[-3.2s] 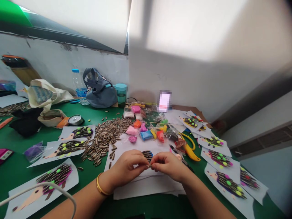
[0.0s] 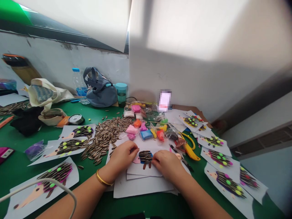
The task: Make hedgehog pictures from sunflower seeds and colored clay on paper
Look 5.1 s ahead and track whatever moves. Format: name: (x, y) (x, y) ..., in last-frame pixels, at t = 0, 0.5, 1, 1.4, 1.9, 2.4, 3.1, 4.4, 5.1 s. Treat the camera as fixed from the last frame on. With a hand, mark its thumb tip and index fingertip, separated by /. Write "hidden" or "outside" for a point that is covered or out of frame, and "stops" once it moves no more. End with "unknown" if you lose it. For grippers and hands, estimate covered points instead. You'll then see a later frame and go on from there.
small bag of magenta clay: (131, 136) (131, 136) (131, 136) (131, 136) (131, 136) (131, 136) (125, 138) stops
striped sunflower seed: hidden (148, 157) (155, 150) (153, 152) (151, 153) (150, 153) hidden hidden hidden
left hand: (137, 149)/(137, 151) (144, 157)/(146, 157) (139, 152)/(143, 147) (137, 149)/(140, 146) (137, 149)/(140, 146) (137, 150)/(140, 147) (119, 138)/(118, 140) (140, 160)/(141, 164) (146, 158)/(143, 166)
right hand: (154, 161)/(154, 165) (151, 158)/(151, 162) (158, 152)/(156, 153) (156, 153)/(154, 154) (155, 152)/(153, 155) (154, 152)/(152, 154) (157, 150)/(153, 151) (144, 160)/(143, 162) (147, 159)/(145, 162)

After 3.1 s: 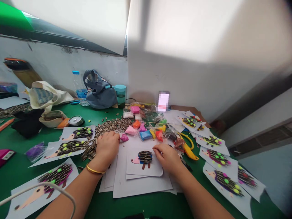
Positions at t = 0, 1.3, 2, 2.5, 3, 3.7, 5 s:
striped sunflower seed: hidden (141, 157) (144, 155) (153, 146) (158, 144) (155, 153) (151, 156)
left hand: (118, 139)/(118, 141) (139, 160)/(140, 164) (145, 158)/(142, 166) (137, 147)/(135, 153) (131, 147)/(133, 143) (129, 144)/(129, 145) (129, 144)/(128, 147)
right hand: (156, 150)/(152, 151) (143, 160)/(142, 162) (145, 159)/(144, 162) (154, 148)/(153, 149) (160, 148)/(157, 148) (159, 153)/(156, 153) (155, 156)/(151, 157)

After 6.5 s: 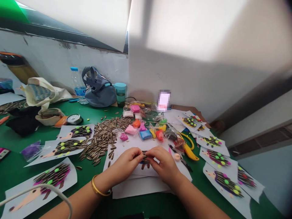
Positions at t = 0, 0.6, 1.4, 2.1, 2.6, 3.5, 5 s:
small clear plastic bag: hidden hidden hidden hidden hidden (172, 126) (157, 150)
striped sunflower seed: (145, 155) (154, 156) (151, 158) (150, 158) hidden hidden hidden
left hand: (144, 155)/(141, 162) (133, 149)/(136, 150) (138, 172)/(141, 152) (138, 172)/(141, 151) (137, 173)/(141, 151) (136, 171)/(140, 151) (149, 163)/(150, 167)
right hand: (148, 158)/(145, 157) (158, 157)/(156, 156) (156, 159)/(154, 160) (154, 159)/(152, 160) (156, 158)/(154, 151) (176, 124)/(173, 120) (159, 149)/(156, 145)

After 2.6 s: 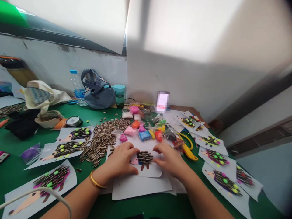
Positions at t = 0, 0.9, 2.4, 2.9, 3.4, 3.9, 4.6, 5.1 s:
small clear plastic bag: hidden (171, 126) (156, 151) (152, 153) (149, 154) stops
left hand: (137, 174)/(141, 152) (136, 172)/(140, 152) (148, 164)/(149, 168) (147, 157)/(148, 158) (145, 154)/(145, 153) (145, 152)/(140, 151) (144, 154)/(142, 155) (144, 155)/(145, 157)
right hand: (156, 159)/(154, 152) (175, 125)/(172, 120) (158, 150)/(155, 146) (156, 150)/(153, 148) (152, 152)/(151, 148) (151, 156)/(154, 148) (152, 154)/(152, 158) (151, 155)/(150, 159)

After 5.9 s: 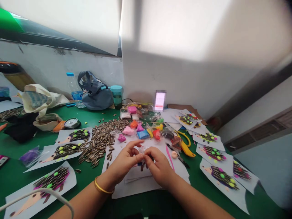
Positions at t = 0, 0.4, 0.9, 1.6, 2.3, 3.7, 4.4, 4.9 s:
small clear plastic bag: (142, 151) (142, 152) (144, 151) (145, 162) (147, 161) (176, 125) (170, 130) hidden
left hand: (145, 154)/(143, 144) (144, 152)/(141, 152) (140, 147)/(142, 148) (145, 155)/(143, 159) (148, 156)/(144, 160) (134, 144)/(132, 148) (132, 143)/(134, 146) (138, 169)/(142, 152)
right hand: (146, 156)/(145, 162) (149, 154)/(146, 158) (147, 153)/(146, 153) (147, 156)/(147, 164) (149, 153)/(151, 161) (183, 126)/(181, 123) (177, 132)/(172, 129) (156, 156)/(152, 157)

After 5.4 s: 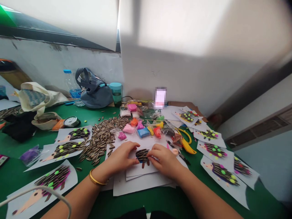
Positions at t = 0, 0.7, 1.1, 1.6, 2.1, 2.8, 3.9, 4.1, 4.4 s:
striped sunflower seed: hidden hidden hidden hidden hidden hidden hidden (125, 138) (145, 152)
left hand: (137, 161)/(140, 147) (137, 168)/(143, 147) (140, 160)/(143, 146) (110, 136)/(110, 139) (113, 136)/(113, 138) (115, 138)/(114, 140) (113, 134)/(113, 135) (124, 138)/(127, 136) (147, 155)/(145, 147)
right hand: (151, 157)/(147, 158) (157, 147)/(153, 145) (157, 148)/(153, 146) (157, 148)/(153, 146) (157, 148)/(153, 146) (156, 148)/(153, 146) (157, 148)/(153, 147) (156, 148)/(152, 144) (147, 159)/(143, 158)

